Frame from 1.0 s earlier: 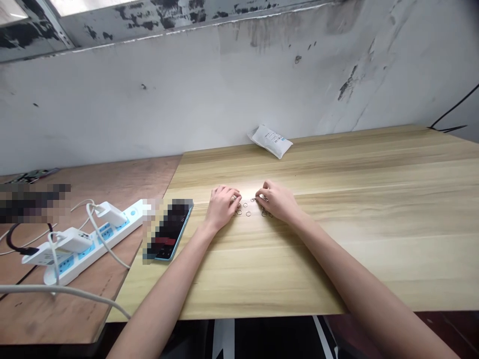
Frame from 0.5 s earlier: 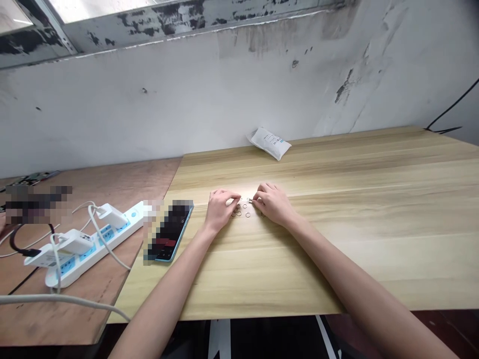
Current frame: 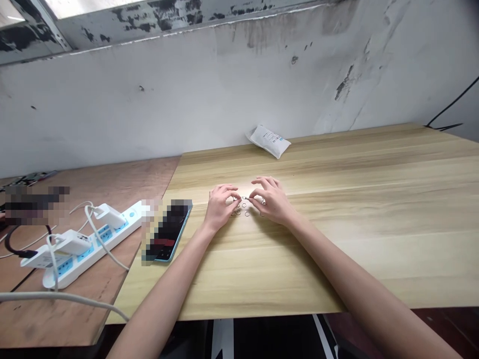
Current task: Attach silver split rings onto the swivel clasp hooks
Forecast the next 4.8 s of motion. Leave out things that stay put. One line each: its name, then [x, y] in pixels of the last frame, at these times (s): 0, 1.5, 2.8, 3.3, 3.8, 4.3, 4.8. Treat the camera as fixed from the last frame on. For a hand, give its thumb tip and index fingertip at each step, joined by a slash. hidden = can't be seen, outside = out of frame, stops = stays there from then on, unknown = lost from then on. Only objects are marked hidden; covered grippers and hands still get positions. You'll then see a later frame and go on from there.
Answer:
silver swivel clasp hook: hidden hidden [258, 200] [256, 200] [250, 202] stops
right hand: [250, 199]/[252, 201] [247, 197]/[246, 207] [261, 196]/[262, 202] [262, 198]/[260, 201] [254, 201]/[253, 204] [252, 200]/[251, 203] [248, 203]/[246, 199]

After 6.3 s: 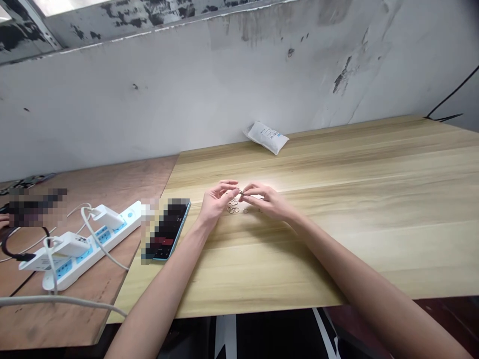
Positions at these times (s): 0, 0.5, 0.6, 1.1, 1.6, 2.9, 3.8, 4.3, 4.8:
silver swivel clasp hook: [242, 194] [228, 187] [226, 186] hidden hidden hidden hidden hidden hidden
silver split ring: [239, 192] [226, 187] [224, 185] hidden hidden hidden hidden hidden hidden
silver swivel clasp hook: hidden hidden hidden hidden [260, 189] [256, 188] [256, 187] [248, 192] [246, 199]
left hand: [239, 191]/[238, 191] [226, 187]/[226, 189] [223, 186]/[223, 188] [237, 202]/[237, 202] [238, 203]/[237, 204] [235, 197]/[235, 201] [239, 202]/[240, 205] [238, 197]/[239, 199] [238, 202]/[238, 203]
right hand: [244, 198]/[238, 203] [263, 182]/[259, 185] [265, 185]/[263, 188] [265, 190]/[267, 197] [261, 189]/[261, 194] [258, 187]/[259, 193] [259, 187]/[258, 192] [251, 191]/[250, 194] [248, 198]/[249, 200]

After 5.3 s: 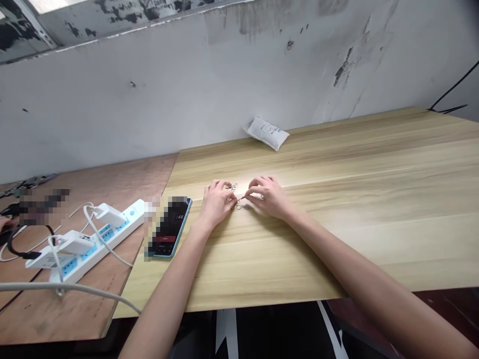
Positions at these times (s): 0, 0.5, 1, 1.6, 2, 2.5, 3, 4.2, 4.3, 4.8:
silver swivel clasp hook: [242, 197] [242, 197] [243, 198] [244, 189] [243, 189] [245, 191] [247, 193] [229, 187] [229, 187] hidden
silver split ring: [238, 199] [238, 199] [239, 200] [240, 189] [241, 189] [240, 191] [243, 192] [226, 187] [226, 187] hidden
left hand: [236, 199]/[235, 202] [236, 200]/[236, 203] [237, 198]/[237, 203] [240, 188]/[237, 192] [243, 191]/[242, 190] [239, 190]/[238, 191] [241, 190]/[242, 193] [226, 185]/[226, 186] [224, 185]/[224, 183] [240, 195]/[242, 193]
right hand: [245, 196]/[246, 198] [245, 194]/[247, 198] [247, 195]/[249, 200] [246, 190]/[246, 193] [246, 190]/[244, 192] [247, 190]/[249, 196] [251, 192]/[252, 197] [275, 188]/[273, 191] stops

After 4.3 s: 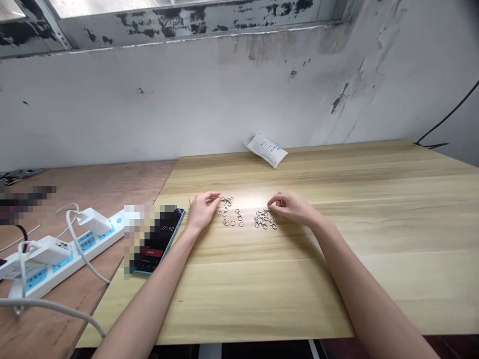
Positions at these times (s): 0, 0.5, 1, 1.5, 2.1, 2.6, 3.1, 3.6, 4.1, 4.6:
silver swivel clasp hook: hidden hidden hidden hidden [266, 208] [265, 209] [265, 209] [248, 207] [242, 212] [240, 216]
silver split ring: hidden hidden hidden hidden hidden hidden hidden [227, 208] [235, 210] [238, 215]
left hand: [220, 198]/[220, 196] [236, 210]/[238, 209] [216, 208]/[228, 207] [209, 208]/[218, 210] [218, 216]/[219, 217] [215, 213]/[214, 216] [213, 209]/[213, 213] [229, 210]/[229, 210] [235, 212]/[235, 210] [238, 216]/[238, 214]
right hand: [271, 206]/[269, 209] [269, 206]/[267, 208] [269, 207]/[268, 211] [269, 207]/[268, 210] [268, 209]/[272, 212] [265, 210]/[270, 214] [265, 209]/[270, 213] [252, 209]/[254, 214] [246, 212]/[246, 217] [243, 214]/[240, 220]

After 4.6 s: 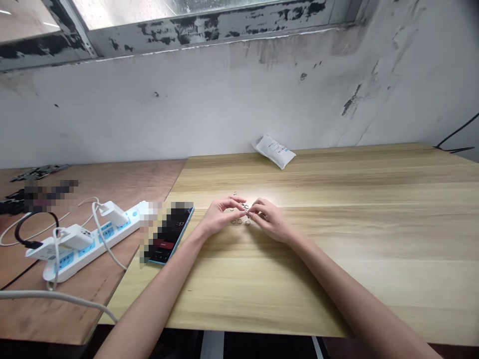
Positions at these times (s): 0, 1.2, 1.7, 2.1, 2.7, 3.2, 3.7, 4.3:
silver swivel clasp hook: [247, 213] [245, 205] [246, 209] [247, 205] [231, 199] hidden hidden hidden
silver split ring: [245, 212] [242, 205] [242, 207] [243, 205] [228, 199] hidden hidden hidden
silver swivel clasp hook: hidden hidden hidden hidden hidden [266, 211] [262, 209] [251, 210]
left hand: [245, 213]/[244, 212] [240, 206]/[240, 207] [241, 208]/[245, 209] [240, 206]/[240, 207] [226, 200]/[228, 200] [234, 215]/[235, 217] [235, 210]/[235, 215] [242, 212]/[244, 212]
right hand: [250, 212]/[247, 217] [249, 208]/[248, 211] [247, 212]/[247, 216] [249, 207]/[250, 210] [257, 203]/[256, 207] [267, 212]/[266, 212] [265, 205]/[266, 213] [253, 211]/[254, 214]

